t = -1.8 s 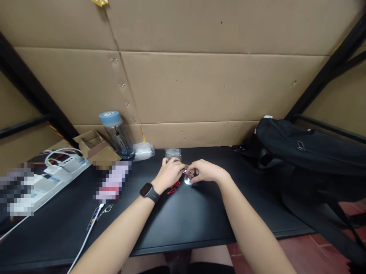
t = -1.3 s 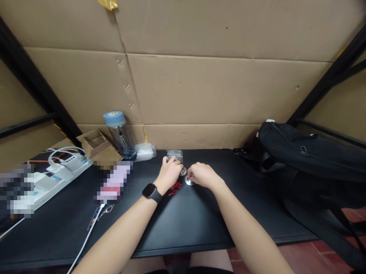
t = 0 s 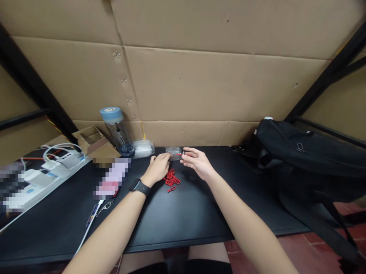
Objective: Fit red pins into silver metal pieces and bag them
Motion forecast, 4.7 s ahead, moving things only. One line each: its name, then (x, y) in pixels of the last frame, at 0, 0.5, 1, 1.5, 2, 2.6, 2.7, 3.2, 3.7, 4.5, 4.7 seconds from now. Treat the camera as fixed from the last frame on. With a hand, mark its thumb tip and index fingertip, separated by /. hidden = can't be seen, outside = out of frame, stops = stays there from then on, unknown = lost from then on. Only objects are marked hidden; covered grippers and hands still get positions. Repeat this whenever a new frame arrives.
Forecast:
silver metal disc with red pin: (184, 155) (193, 160) (189, 160) (187, 161) (182, 159) hidden hidden hidden hidden hidden hidden
small clear plastic bag: (174, 152) (180, 157) (180, 158) (176, 155) (177, 156) (180, 158) (180, 158) (182, 158) stops
left hand: (169, 161)/(174, 156) (179, 169)/(182, 165) (179, 171)/(184, 167) (177, 171)/(183, 168) (178, 172)/(185, 169) (178, 172)/(180, 174) (176, 170)/(179, 172) (176, 163)/(178, 162) (176, 157)/(176, 156) (178, 160)/(177, 162) (177, 160)/(178, 159)
right hand: (182, 157)/(184, 149) (191, 166)/(188, 156) (185, 168)/(187, 158) (187, 165)/(186, 164) (183, 160)/(188, 158) (184, 158)/(186, 158) (182, 163)/(183, 160) (187, 164)/(186, 163) (188, 159)/(188, 159) (189, 159)/(190, 160) (191, 160)/(190, 156)

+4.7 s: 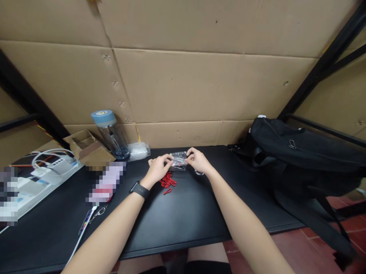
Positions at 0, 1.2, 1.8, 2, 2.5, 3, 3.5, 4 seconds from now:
small clear plastic bag: (179, 160) (175, 158) (162, 150) (157, 150) stops
silver metal disc: hidden hidden hidden hidden (199, 169) (198, 168) (197, 159) (178, 161)
red pin: hidden hidden hidden hidden hidden (168, 173) (174, 164) (177, 163)
left hand: (173, 162)/(173, 160) (170, 156)/(171, 156) (166, 173)/(178, 174) (163, 175)/(177, 175) (160, 169)/(176, 164) (169, 173)/(168, 174) (174, 164)/(174, 163) (175, 164)/(177, 164)
right hand: (187, 161)/(186, 157) (178, 160)/(177, 157) (167, 152)/(168, 151) (163, 151)/(165, 150) (186, 157)/(184, 154) (199, 174)/(193, 164) (198, 166)/(194, 156) (177, 172)/(181, 153)

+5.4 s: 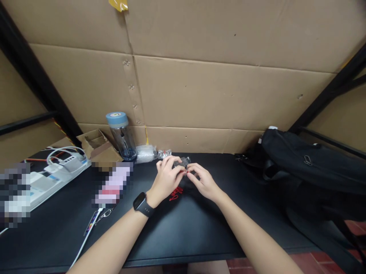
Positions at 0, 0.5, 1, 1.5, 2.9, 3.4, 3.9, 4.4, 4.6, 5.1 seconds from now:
silver metal disc: (187, 170) (189, 180) (197, 172) stops
silver metal disc: hidden hidden hidden (206, 175) (187, 171) (187, 171) (188, 173) (186, 177) (185, 181) (189, 183)
red pin: (186, 170) (188, 177) (197, 169) (196, 170) hidden hidden hidden hidden hidden hidden
red pin: hidden hidden hidden (172, 175) (185, 171) (185, 172) (187, 173) (188, 176) (189, 179) (191, 182)
left hand: (183, 171)/(184, 171) (187, 182)/(188, 176) (171, 176)/(174, 176) (169, 172)/(169, 175) (183, 171)/(185, 171) (184, 172)/(185, 171) (184, 173)/(185, 172) (189, 179)/(189, 172) (189, 184)/(189, 179) (190, 183)/(191, 182)
right hand: (189, 174)/(186, 174) (191, 176)/(191, 178) (199, 167)/(198, 170) (207, 181)/(202, 172) (187, 180)/(189, 166) (188, 181)/(192, 173) (190, 172)/(187, 175) (191, 177)/(190, 179) (193, 177)/(192, 179) (199, 170)/(197, 165)

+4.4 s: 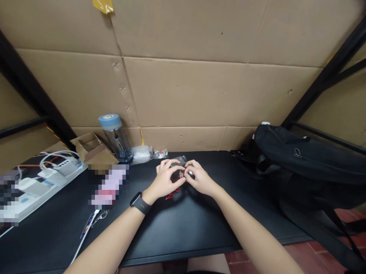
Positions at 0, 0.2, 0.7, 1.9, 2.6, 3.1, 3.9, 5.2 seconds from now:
small clear plastic bag: (180, 160) (180, 160) (180, 160) (180, 160) (180, 160) (180, 160) (184, 169) (180, 168)
silver metal disc: (191, 173) (191, 173) (192, 170) (184, 166) (185, 168) (187, 164) (202, 167) (189, 176)
silver metal disc: (181, 175) (181, 179) (185, 181) (181, 166) (182, 168) (185, 164) hidden hidden
red pin: hidden hidden hidden (187, 165) (189, 165) (191, 164) (199, 165) hidden
red pin: (183, 174) (185, 178) (187, 180) (178, 166) (178, 167) (181, 166) hidden hidden
left hand: (184, 178)/(185, 170) (184, 182)/(185, 177) (186, 181)/(187, 180) (178, 166)/(178, 166) (179, 168)/(178, 168) (175, 169)/(176, 158) (185, 184)/(189, 179) (179, 188)/(185, 181)
right hand: (186, 175)/(186, 177) (188, 175)/(187, 176) (194, 168)/(193, 164) (187, 164)/(186, 165) (187, 166)/(185, 167) (186, 170)/(189, 164) (198, 173)/(197, 168) (186, 181)/(185, 176)

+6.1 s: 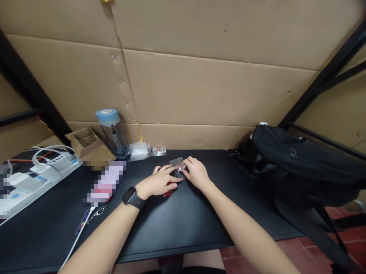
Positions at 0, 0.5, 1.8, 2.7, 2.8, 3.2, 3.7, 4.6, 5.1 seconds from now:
small clear plastic bag: (177, 167) (178, 167) (180, 167) (174, 167) (174, 162) (169, 152) stops
silver metal disc: hidden hidden hidden hidden hidden hidden (199, 173) (185, 166) (180, 168)
red pin: hidden hidden hidden hidden hidden hidden (177, 184) (176, 170) (179, 169)
left hand: (176, 186)/(183, 181) (173, 188)/(179, 186) (173, 166)/(176, 165) (167, 165)/(169, 164) (164, 165)/(166, 165) (169, 176)/(171, 175) (177, 183)/(175, 185) (178, 170)/(178, 171) (178, 168)/(179, 169)
right hand: (183, 170)/(183, 166) (184, 167)/(184, 165) (189, 170)/(183, 168) (180, 171)/(177, 167) (180, 165)/(176, 163) (178, 155)/(173, 149) (200, 178)/(196, 169) (186, 173)/(186, 159) (178, 178)/(182, 163)

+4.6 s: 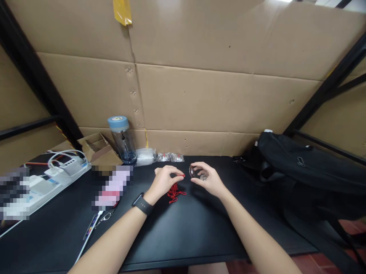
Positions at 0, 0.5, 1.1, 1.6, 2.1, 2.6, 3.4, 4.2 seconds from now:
silver metal disc: (192, 172) (186, 174) (187, 174) (187, 178) (183, 186) (191, 182) hidden hidden
silver metal disc: (203, 177) (203, 177) (203, 177) (203, 177) (203, 177) (202, 182) (200, 190) (191, 174)
red pin: hidden hidden hidden hidden hidden (182, 189) (181, 180) (186, 175)
left hand: (184, 176)/(184, 177) (184, 174)/(185, 176) (183, 174)/(185, 175) (185, 177)/(186, 178) (174, 178)/(179, 177) (183, 190)/(183, 189) (183, 180)/(183, 179) (185, 174)/(185, 175)
right hand: (193, 179)/(192, 166) (185, 184)/(188, 170) (188, 180)/(188, 178) (191, 175)/(190, 178) (187, 196)/(179, 184) (194, 187)/(187, 178) (205, 197)/(196, 193) (188, 183)/(189, 168)

